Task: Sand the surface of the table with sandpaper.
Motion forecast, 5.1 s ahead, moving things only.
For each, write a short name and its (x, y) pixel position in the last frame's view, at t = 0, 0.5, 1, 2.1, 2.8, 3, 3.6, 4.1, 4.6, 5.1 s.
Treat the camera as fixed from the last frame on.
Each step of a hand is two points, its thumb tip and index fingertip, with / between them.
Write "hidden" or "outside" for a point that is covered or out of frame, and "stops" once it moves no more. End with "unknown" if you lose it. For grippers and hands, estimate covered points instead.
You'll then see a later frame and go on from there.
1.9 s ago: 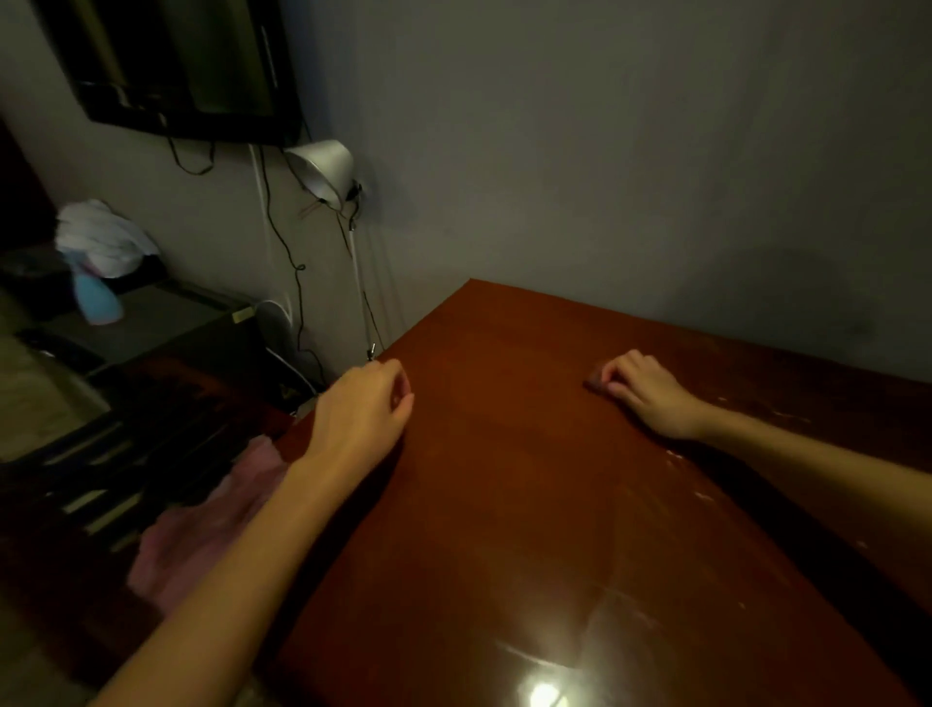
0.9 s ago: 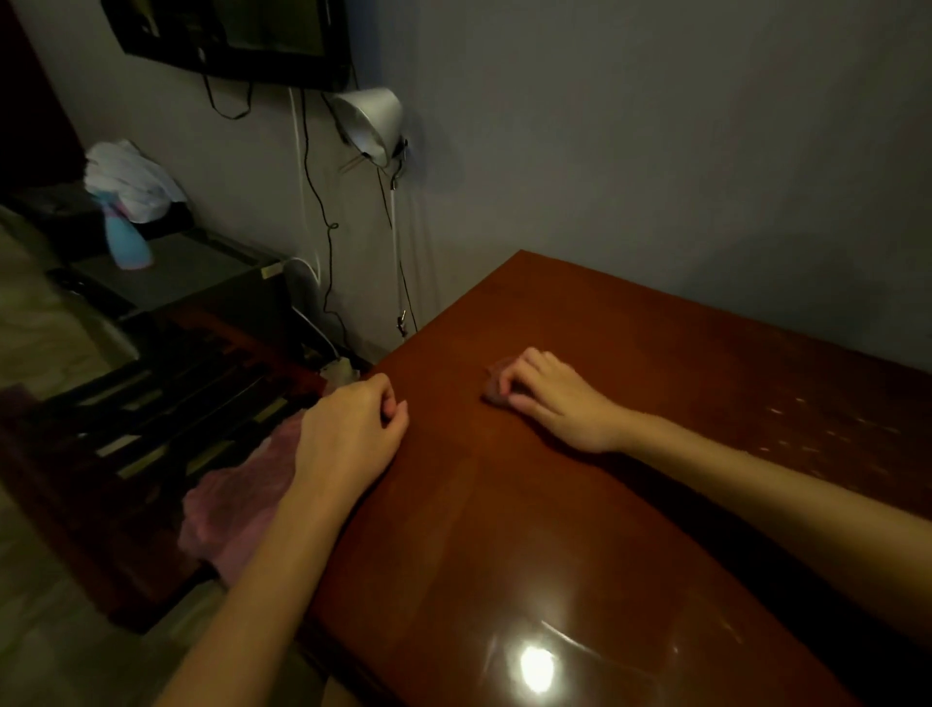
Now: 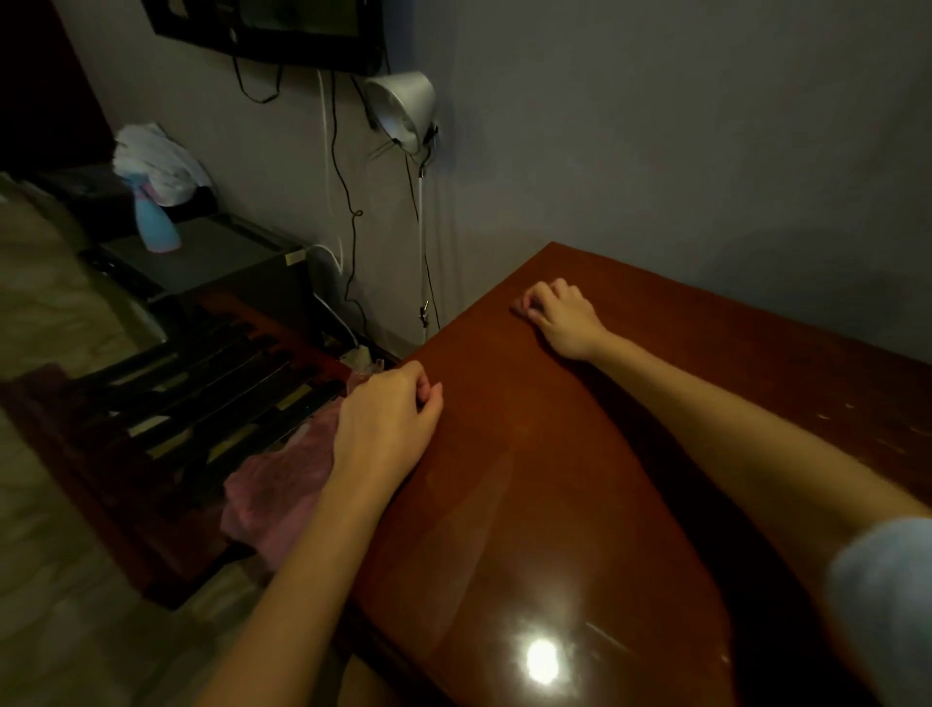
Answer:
small reddish-brown sandpaper: (523, 305) (581, 362) (650, 448) (465, 477) (535, 499) outside outside outside outside (654, 613)
pink cloth: (287, 484) (287, 484) (345, 480) (267, 466) (270, 461) (311, 447) stops
left hand: (439, 375)/(428, 396) (405, 359)/(391, 376) (393, 486)/(354, 441) (246, 496)/(244, 452) (411, 474)/(393, 434) (527, 493)/(513, 481) (579, 538)/(571, 534) (578, 539)/(573, 536) (577, 537)/(571, 536) (580, 545)/(575, 547)
right hand: (525, 305)/(524, 304) (586, 363)/(582, 364) (647, 463)/(642, 466) (469, 490)/(463, 490) (538, 504)/(535, 486) outside outside outside outside (677, 617)/(669, 595)

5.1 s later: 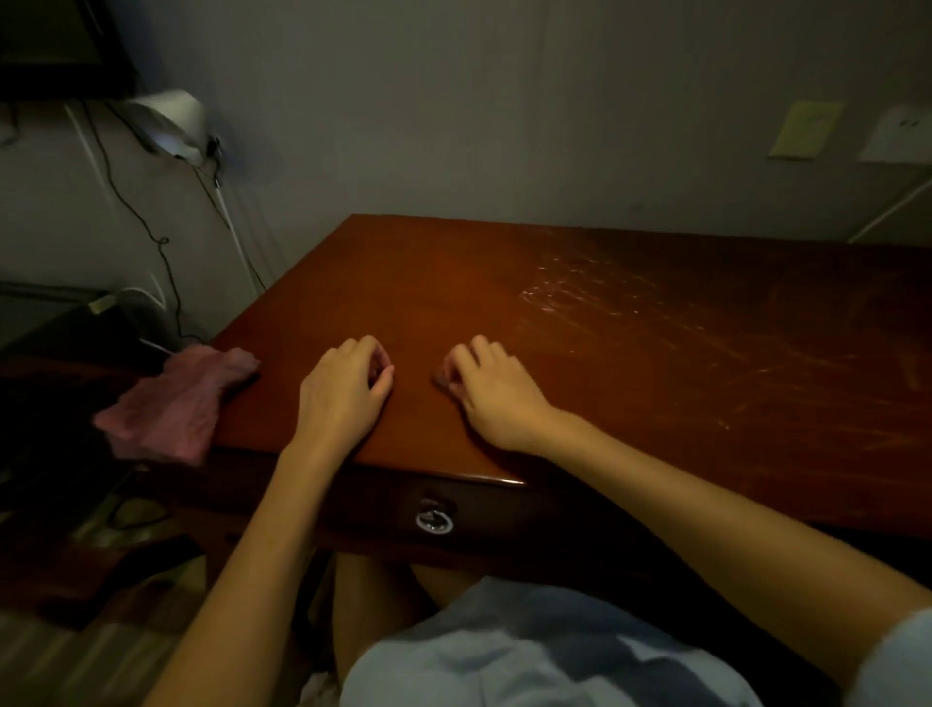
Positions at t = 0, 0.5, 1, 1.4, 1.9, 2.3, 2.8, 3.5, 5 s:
small reddish-brown sandpaper: (443, 379) (463, 338) (484, 306) (558, 314) (533, 294) (505, 305) (497, 285) (562, 265) (489, 238)
left hand: (391, 362)/(388, 364) (393, 363)/(389, 363) (390, 361)/(388, 362) (472, 299)/(469, 297) (462, 284)/(456, 279) (462, 285)/(458, 280) stops
right hand: (453, 373)/(449, 367) (464, 339)/(465, 336) (481, 306)/(485, 304) (558, 316)/(559, 315) (534, 298)/(535, 299) (510, 308)/(510, 309) (504, 284)/(506, 286) (564, 262)/(566, 265) (488, 237)/(492, 240)

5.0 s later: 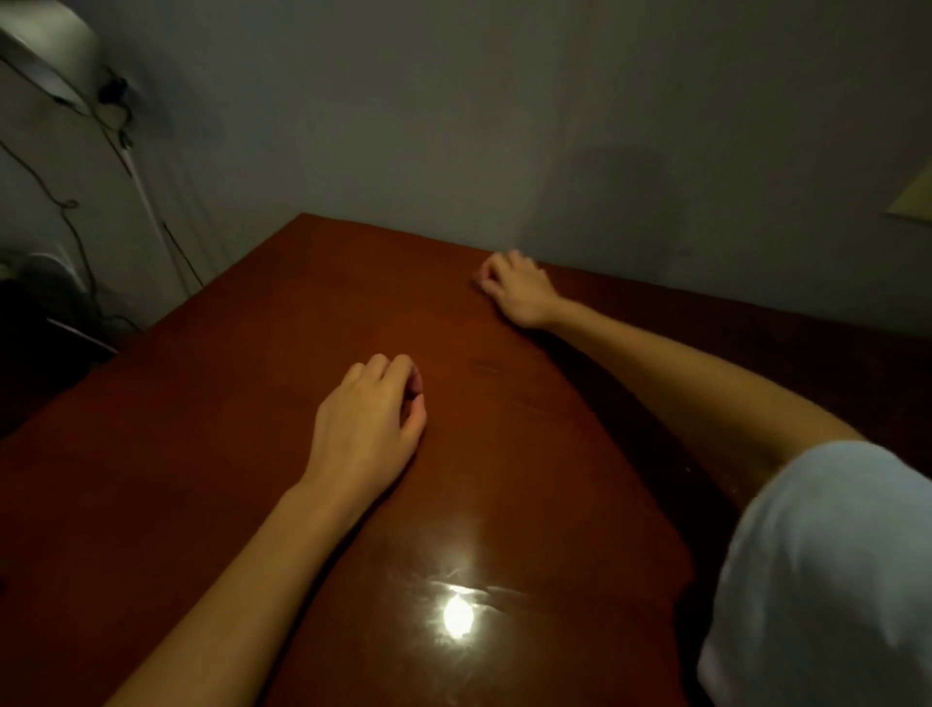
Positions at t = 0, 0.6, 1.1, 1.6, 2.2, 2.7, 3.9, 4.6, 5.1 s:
small reddish-brown sandpaper: (482, 278) (547, 283) (621, 277) (662, 295) (582, 389) (561, 427) (599, 496) (620, 680) (404, 488)
left hand: (422, 389)/(420, 385) (423, 392)/(421, 386) (422, 393)/(421, 390) (422, 392)/(422, 388) (422, 387)/(420, 383) (423, 391)/(422, 385) (473, 447)/(471, 427) (437, 481)/(441, 468) (367, 464)/(367, 435)
right hand: (481, 280)/(487, 281) (543, 285)/(548, 286) (623, 273)/(628, 274) (662, 297)/(663, 299) (590, 393)/(585, 391) (569, 446)/(571, 448) (615, 511)/(613, 511) outside/(638, 693) (403, 494)/(411, 482)

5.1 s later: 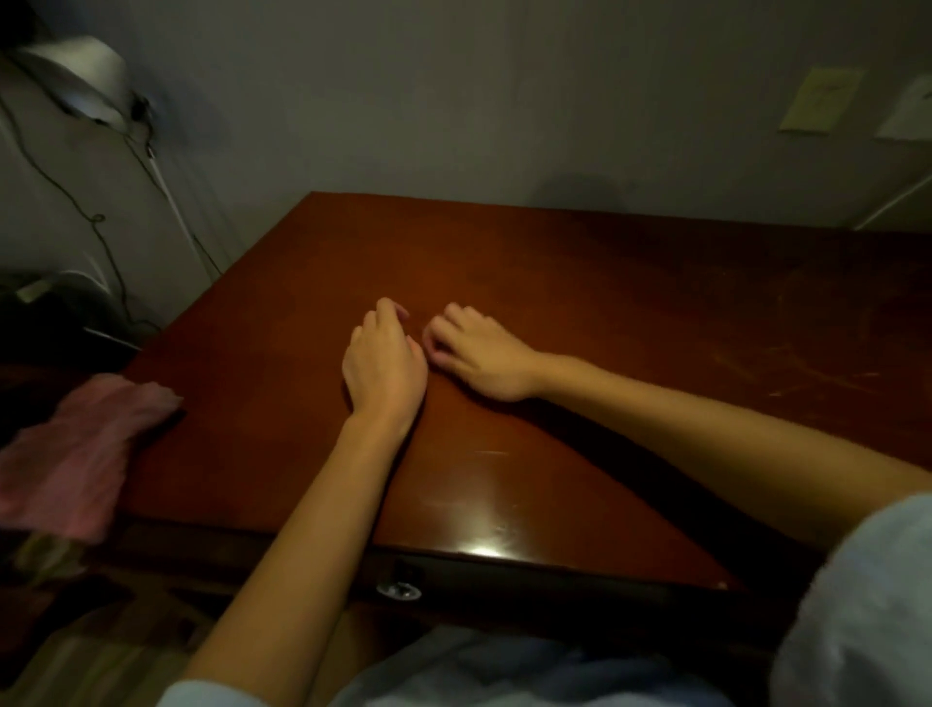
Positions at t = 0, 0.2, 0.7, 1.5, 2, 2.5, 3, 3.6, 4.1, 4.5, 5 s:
small reddish-brown sandpaper: (431, 347) (538, 413) (511, 522) (770, 467) (782, 455) (726, 497) (680, 459) (692, 620) (666, 467) (698, 317) (713, 285)
left hand: (404, 329)/(402, 310) (424, 330)/(426, 312) (455, 341)/(456, 333) (490, 352)/(491, 342) (579, 365)/(571, 355) (561, 369)/(556, 362) (562, 372)/(559, 368) (565, 373)/(560, 372) (562, 370)/(558, 368) (591, 351)/(586, 348) (616, 280)/(605, 295)
right hand: (431, 348)/(435, 345) (547, 421)/(548, 424) (516, 544)/(509, 530) (769, 462)/(773, 458) (783, 455)/(784, 455) (748, 521)/(722, 506) (693, 469)/(683, 455) (713, 647)/(696, 624) (677, 473)/(666, 461) (703, 321)/(702, 319) (719, 288)/(714, 287)

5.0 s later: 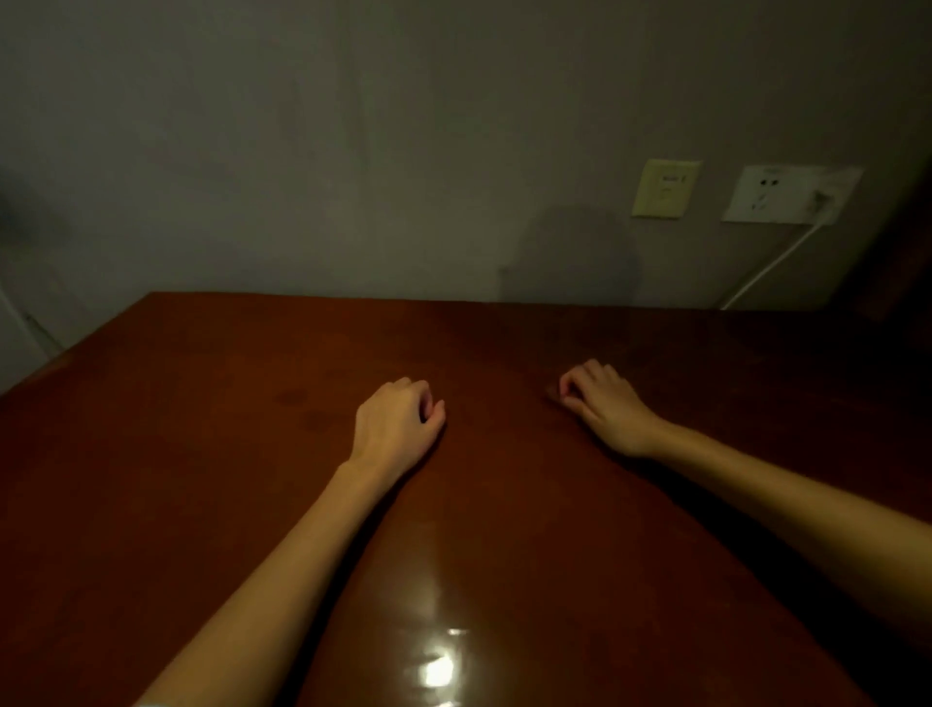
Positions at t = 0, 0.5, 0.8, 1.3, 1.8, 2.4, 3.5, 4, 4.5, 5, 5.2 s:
small reddish-brown sandpaper: (556, 391) (550, 372) (484, 341) (534, 331) (478, 389) (410, 340) (569, 299) (606, 318) (558, 350) (537, 336) (580, 383)
left hand: (440, 395)/(426, 415) (433, 371)/(423, 392) stops
right hand: (560, 395)/(559, 391) (551, 376)/(551, 374) (485, 342)/(489, 339) (542, 329)/(542, 330) (477, 389)/(482, 393) (414, 341)/(417, 337) (577, 294)/(588, 288) (608, 321)/(611, 318) (564, 355)/(563, 351) (539, 339)/(541, 337) (586, 385)/(586, 389)

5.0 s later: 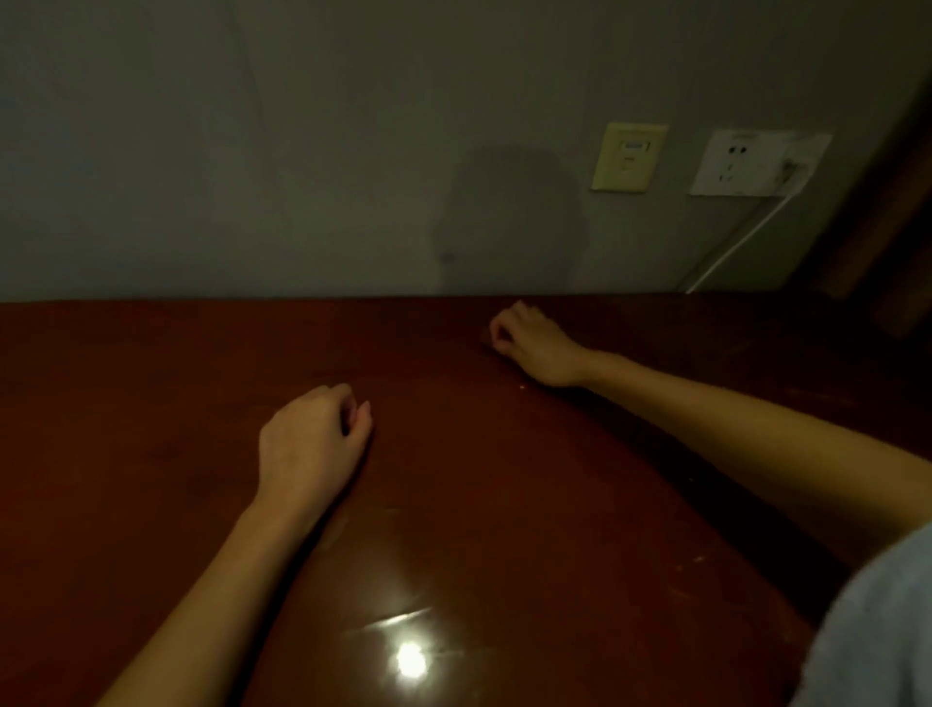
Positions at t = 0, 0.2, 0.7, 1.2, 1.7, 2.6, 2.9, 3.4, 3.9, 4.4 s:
small reddish-brown sandpaper: (492, 337) (547, 397) (519, 412) (518, 387) (586, 401) (706, 633) (661, 519) (728, 592) outside outside
left hand: (365, 396)/(352, 425) (365, 399)/(353, 426) (365, 399)/(354, 425) (366, 399)/(351, 425) (427, 460)/(411, 485) (480, 567)/(457, 592) (486, 565)/(463, 590) (492, 570)/(469, 583) (490, 581)/(464, 593) (490, 588)/(464, 600)
right hand: (494, 340)/(497, 337) (555, 401)/(554, 403) (530, 417)/(526, 415) (529, 390)/(526, 381) (590, 407)/(589, 396) (714, 662)/(708, 645) (657, 525)/(660, 508) (727, 595)/(728, 572) outside outside

